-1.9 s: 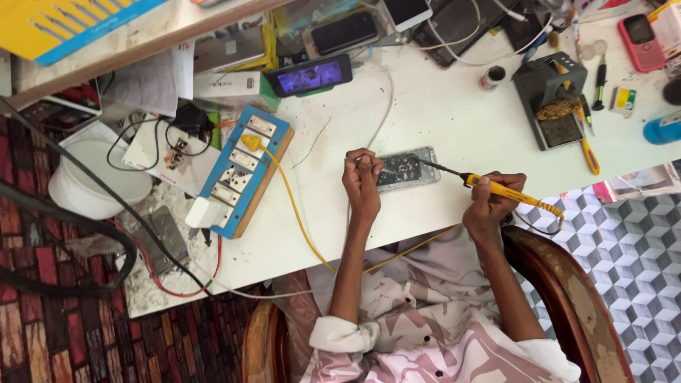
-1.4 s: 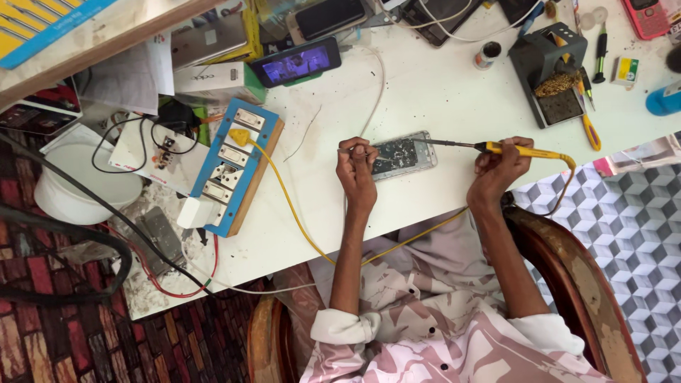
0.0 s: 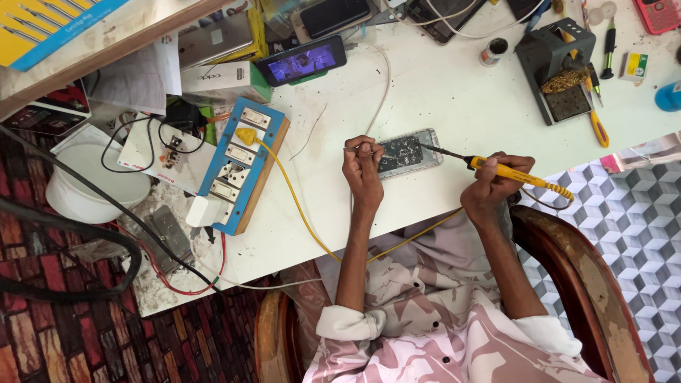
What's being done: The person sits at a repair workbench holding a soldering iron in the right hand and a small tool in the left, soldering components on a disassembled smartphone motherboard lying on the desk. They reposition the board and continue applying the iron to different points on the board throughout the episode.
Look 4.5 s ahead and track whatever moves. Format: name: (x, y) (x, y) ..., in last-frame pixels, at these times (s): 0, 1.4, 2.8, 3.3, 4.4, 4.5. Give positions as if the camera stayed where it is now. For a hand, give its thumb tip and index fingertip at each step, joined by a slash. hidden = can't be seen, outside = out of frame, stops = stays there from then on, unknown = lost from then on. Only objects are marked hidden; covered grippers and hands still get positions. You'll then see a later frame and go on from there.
yellow soldering iron: (492, 167) (491, 152) stops
right hand: (493, 157)/(501, 160) (499, 137)/(497, 149) (505, 130)/(502, 143) (495, 136)/(496, 147) (501, 135)/(501, 146) (503, 135)/(503, 146)

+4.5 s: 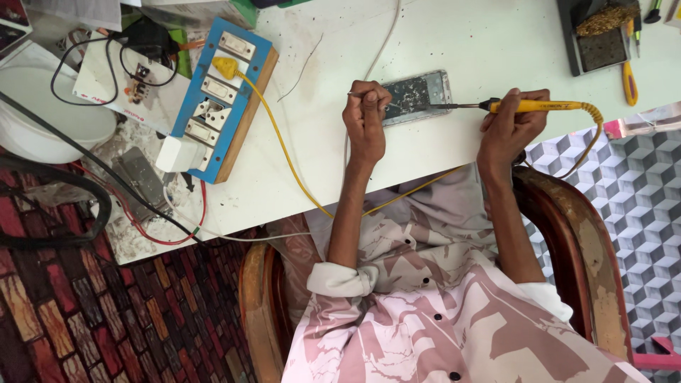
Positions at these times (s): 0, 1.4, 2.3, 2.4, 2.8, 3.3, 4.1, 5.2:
right hand: (516, 87)/(514, 100) (517, 85)/(513, 99) (516, 85)/(512, 97) (515, 84)/(512, 98) (514, 83)/(509, 96) (523, 83)/(515, 97) (522, 83)/(516, 97) (535, 81)/(527, 90)

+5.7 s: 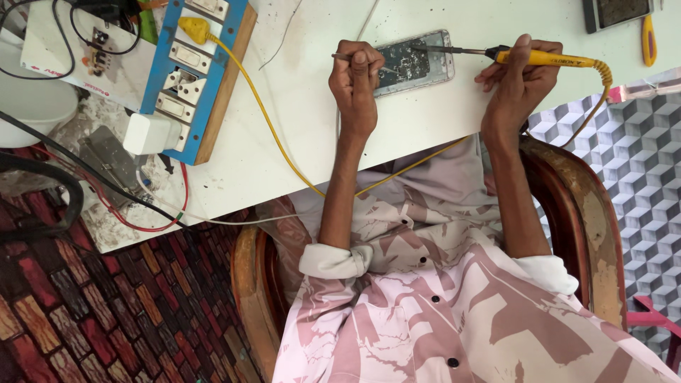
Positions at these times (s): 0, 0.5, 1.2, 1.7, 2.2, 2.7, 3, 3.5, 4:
yellow soldering iron: (508, 56) (508, 56) (501, 66) (502, 66) (495, 62) (496, 63) (496, 62) stops
right hand: (528, 39)/(521, 50) (530, 41)/(522, 52) (515, 49)/(513, 60) (516, 48)/(513, 59) (510, 44)/(508, 56) (510, 44)/(509, 57) (509, 45)/(511, 57) (513, 40)/(513, 56) (515, 40)/(514, 53)

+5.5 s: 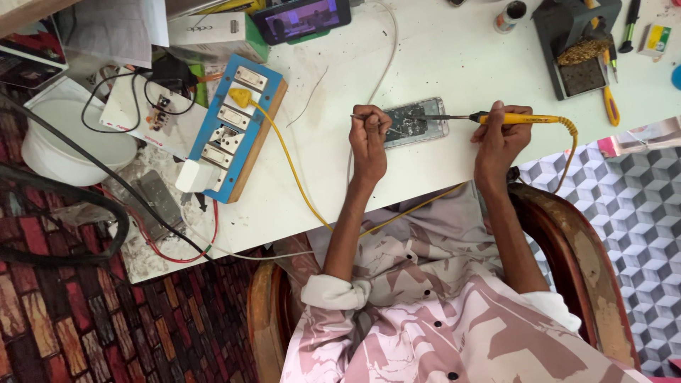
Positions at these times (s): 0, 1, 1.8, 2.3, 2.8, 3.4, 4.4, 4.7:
left hand: (371, 114)/(380, 118) (369, 113)/(369, 107) (371, 112)/(371, 107) (369, 111)/(371, 109) (368, 111)/(369, 109) (371, 109)/(372, 106) (369, 112)/(370, 109) (367, 112)/(367, 110)
right hand: (500, 102)/(499, 115) (505, 105)/(504, 116) (508, 108)/(509, 118) (508, 107)/(507, 118) (512, 106)/(509, 117) (514, 105)/(510, 115) (504, 105)/(501, 116) (501, 104)/(500, 117)

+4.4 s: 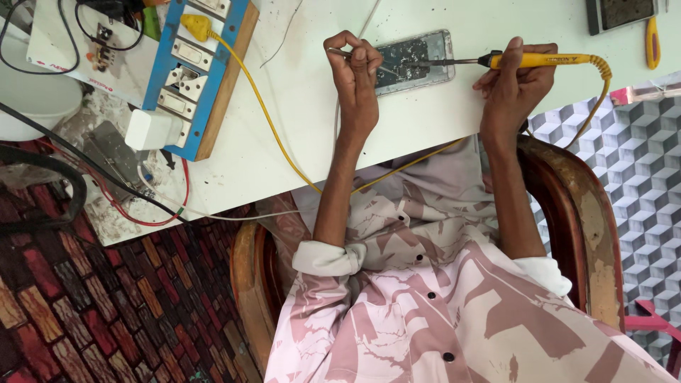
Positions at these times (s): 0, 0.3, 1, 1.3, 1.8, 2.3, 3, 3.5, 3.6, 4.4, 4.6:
right hand: (520, 42)/(514, 56) (517, 41)/(513, 58) (529, 41)/(522, 58) (534, 43)/(526, 58) (526, 39)/(519, 55) (524, 37)/(519, 53) (519, 35)/(516, 52) (516, 34)/(513, 52) (516, 35)/(513, 53) (508, 41)/(507, 55) (500, 46)/(501, 56)

